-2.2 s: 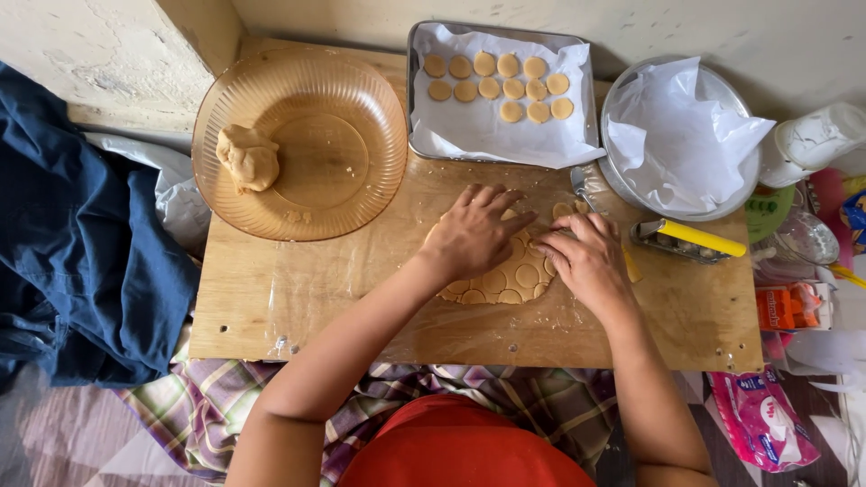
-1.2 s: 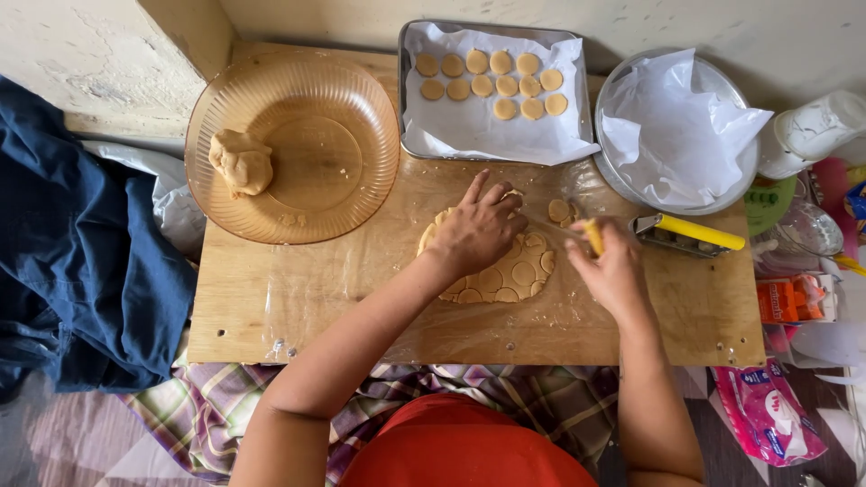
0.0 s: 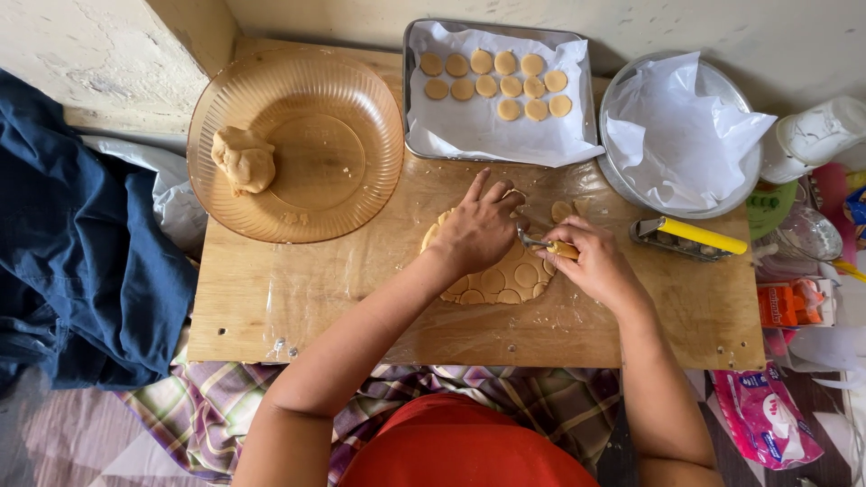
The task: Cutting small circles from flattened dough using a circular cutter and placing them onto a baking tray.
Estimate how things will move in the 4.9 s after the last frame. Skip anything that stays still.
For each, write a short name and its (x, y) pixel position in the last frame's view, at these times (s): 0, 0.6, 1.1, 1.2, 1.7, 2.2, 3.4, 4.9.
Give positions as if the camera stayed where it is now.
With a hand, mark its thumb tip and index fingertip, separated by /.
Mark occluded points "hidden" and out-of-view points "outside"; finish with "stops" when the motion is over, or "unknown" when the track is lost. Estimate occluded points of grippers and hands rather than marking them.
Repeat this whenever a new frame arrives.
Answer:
small yellow-handled metal spatula: (551, 246) (594, 241) (591, 254) (590, 255) (605, 237) (574, 119) (550, 149) (530, 120)
round dough cutout: hidden (536, 247) (536, 247) (536, 247) (550, 234) (516, 100) (489, 115) (490, 115)
left hand: (508, 234)/(520, 228) (512, 243)/(528, 232) (522, 246)/(531, 229) (524, 246)/(533, 229) (516, 245)/(531, 224) (460, 185)/(475, 144) (490, 149)/(492, 154) (476, 111)/(494, 94)
right hand: (543, 255)/(546, 244) (604, 252)/(602, 239) (598, 261)/(594, 247) (597, 263)/(593, 249) (612, 241)/(604, 233) (591, 123)/(583, 112) (562, 151)/(557, 140) (538, 123)/(535, 123)

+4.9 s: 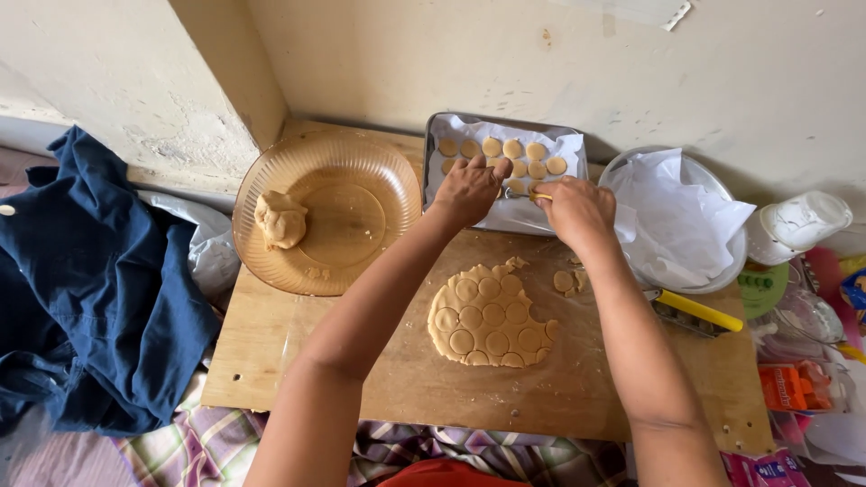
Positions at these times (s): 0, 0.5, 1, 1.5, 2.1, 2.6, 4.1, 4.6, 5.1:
small yellow-handled metal spatula: (533, 196) (533, 192) (537, 188) (557, 182) (620, 314) (560, 324) (557, 326) (608, 329) (608, 316)
left hand: (485, 186)/(501, 173) (480, 190)/(501, 170) (480, 192)/(500, 169) (487, 192)/(500, 167) (406, 306)/(393, 317) (513, 391)/(530, 344) (522, 331)/(537, 323) (533, 321)/(540, 319) (548, 304)/(550, 295)
right hand: (541, 200)/(537, 199) (538, 198)/(536, 195) (533, 195)/(538, 190) (562, 200)/(569, 186) (629, 323)/(632, 312) (559, 339)/(550, 313) (552, 347)/(560, 340) (590, 352)/(585, 335) (594, 345)/(613, 321)

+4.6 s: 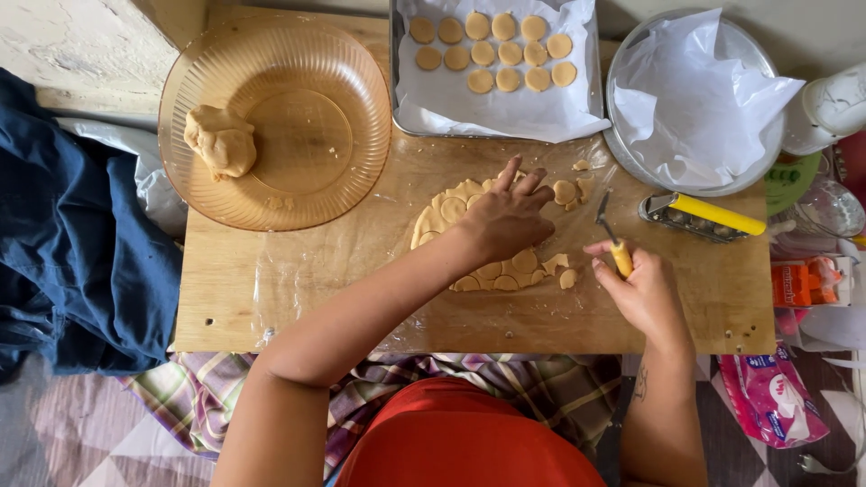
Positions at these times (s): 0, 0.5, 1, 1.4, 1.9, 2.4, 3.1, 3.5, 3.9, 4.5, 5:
small yellow-handled metal spatula: (617, 245) (618, 231) (606, 254) (596, 258) (583, 264) (623, 240) (505, 85) (504, 85) (500, 83) (506, 79) (525, 77)
round dough cutout: (524, 262) (524, 262) (524, 262) (524, 262) (528, 264) (564, 228) (456, 82) stops
left hand: (533, 240)/(541, 237) (551, 220)/(552, 210) (502, 247)/(542, 227) (495, 282)/(526, 264) (498, 279)/(522, 252) (494, 269)/(516, 229) (464, 126)/(452, 117) (445, 88)/(443, 82) (442, 92)/(440, 88) stops
right hand: (596, 270)/(590, 252) (600, 264)/(623, 236) (629, 272)/(621, 245) (620, 277)/(609, 253) (611, 279)/(589, 257) (655, 267)/(632, 231) (528, 101)/(520, 85) (526, 98)/(516, 85) (519, 98)/(515, 84) (524, 97)/(521, 81) (544, 98)/(543, 80)

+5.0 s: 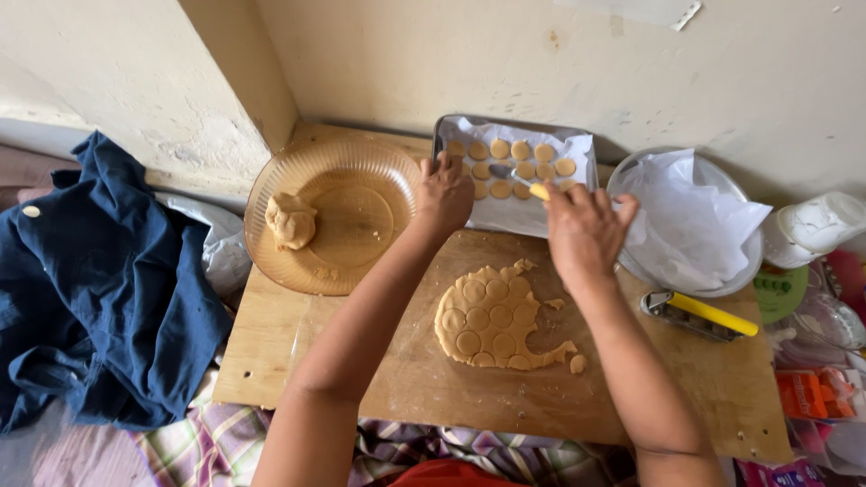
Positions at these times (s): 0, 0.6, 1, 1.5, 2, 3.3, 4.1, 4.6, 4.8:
small yellow-handled metal spatula: (533, 188) (603, 307) (585, 310) (585, 313) (603, 299) (568, 300) (566, 270) (600, 294) (596, 302)
round dough cutout: hidden hidden hidden hidden hidden (517, 285) (517, 285) (547, 275) (542, 282)
left hand: (463, 192)/(462, 193) (503, 306)/(521, 298) (512, 321)/(526, 300) (514, 322)/(536, 296) (545, 293)/(575, 276) (487, 308)/(502, 284) (492, 302)/(508, 276) (506, 298)/(519, 271) (505, 299)/(519, 270)
right hand: (549, 204)/(547, 191) (627, 325)/(626, 308) (609, 326)/(605, 308) (606, 325)/(604, 309) (621, 319)/(624, 298) (587, 320)/(585, 303) (591, 278)/(585, 258) (623, 314)/(635, 307) (622, 325)/(631, 313)

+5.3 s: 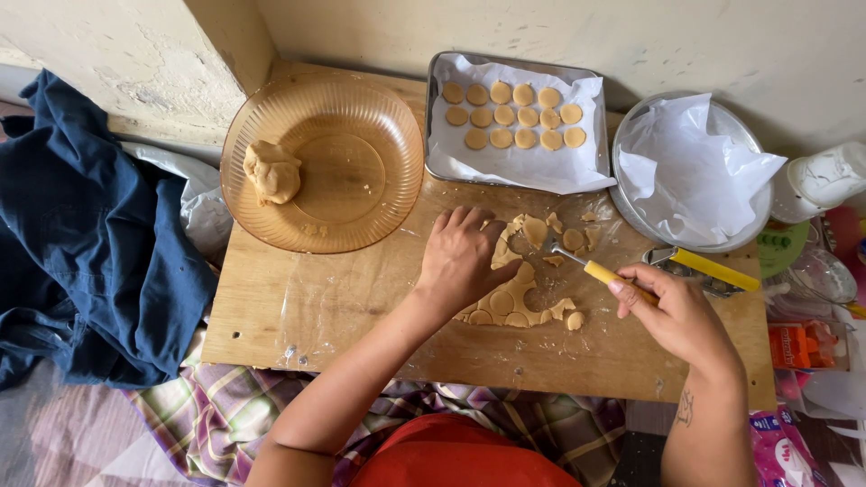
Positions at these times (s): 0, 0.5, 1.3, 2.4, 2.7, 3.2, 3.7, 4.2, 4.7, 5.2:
small yellow-handled metal spatula: (587, 265) (579, 269) (579, 274) (621, 198) (547, 150) (493, 137) (491, 139) (491, 137) (499, 122) (508, 130)
round dough cutout: (475, 138) (475, 138) (475, 138) (475, 138) (475, 138) (475, 138) (475, 138) (475, 138) (475, 138) (456, 126)
round dough cutout: (534, 234) (530, 245) (540, 241) (580, 161) (500, 139) (456, 130) hidden hidden hidden hidden
left hand: (521, 264)/(502, 226) (512, 255)/(529, 222) (520, 246)/(518, 236) (491, 202)/(495, 188) (484, 214)/(496, 176) (454, 170)/(450, 144) (451, 136)/(452, 135) (450, 136)/(454, 134) (448, 138)/(451, 138) (431, 134)/(434, 121)
right hand: (614, 288)/(608, 291) (600, 291)/(612, 284) (597, 299)/(606, 292) (642, 222)/(638, 228) (573, 165)/(575, 154) (514, 142)/(518, 139) (512, 148)/(516, 144) (515, 149)/(517, 143) (518, 139)/(522, 129) (529, 149)/(533, 138)

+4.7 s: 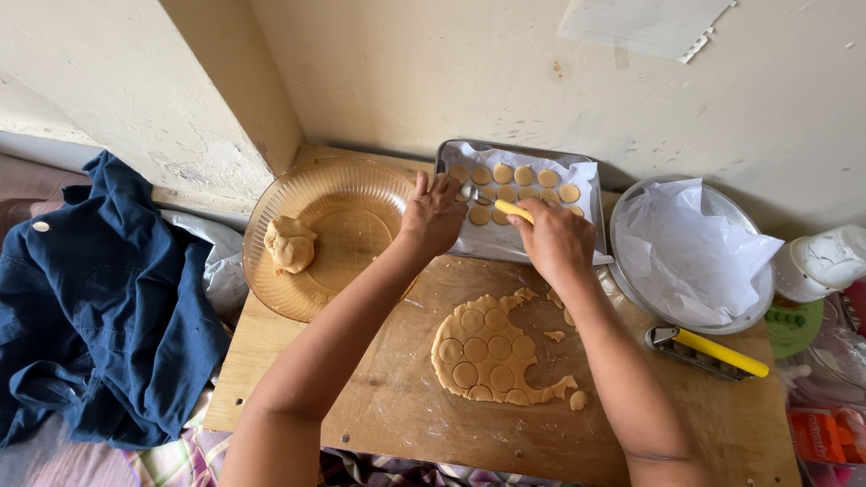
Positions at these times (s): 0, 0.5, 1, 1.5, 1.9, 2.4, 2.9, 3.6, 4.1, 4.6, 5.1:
small yellow-handled metal spatula: (498, 204) (506, 213) (498, 218) (510, 209) (588, 311) (588, 369) (579, 393) (567, 396) (609, 375) (613, 347) (605, 343)
round dough cutout: (460, 212) (455, 212) (453, 213) (452, 214) (465, 235) stops
irregular dough scrap: hidden hidden hidden hidden (538, 393) (538, 393) (538, 393) (536, 391) (557, 338) (560, 307) (552, 299)
left hand: (453, 215)/(455, 214) (436, 212)/(439, 200) (453, 232)/(446, 219) (450, 244)/(450, 227) (472, 353)/(490, 336) (504, 395)/(520, 356) (512, 401)/(515, 358) (506, 402)/(515, 365) (525, 388)/(540, 340) (499, 377)/(510, 333) (549, 342)/(565, 303)
right hand: (516, 220)/(520, 210) (525, 231)/(529, 220) (510, 226)/(514, 225) (532, 223)/(531, 220) (617, 341)/(616, 321) (612, 396)/(619, 380) (599, 419)/(612, 416) (593, 418)/(589, 405) (634, 405)/(640, 387) (631, 374)/(637, 368) (618, 371)/(630, 361)

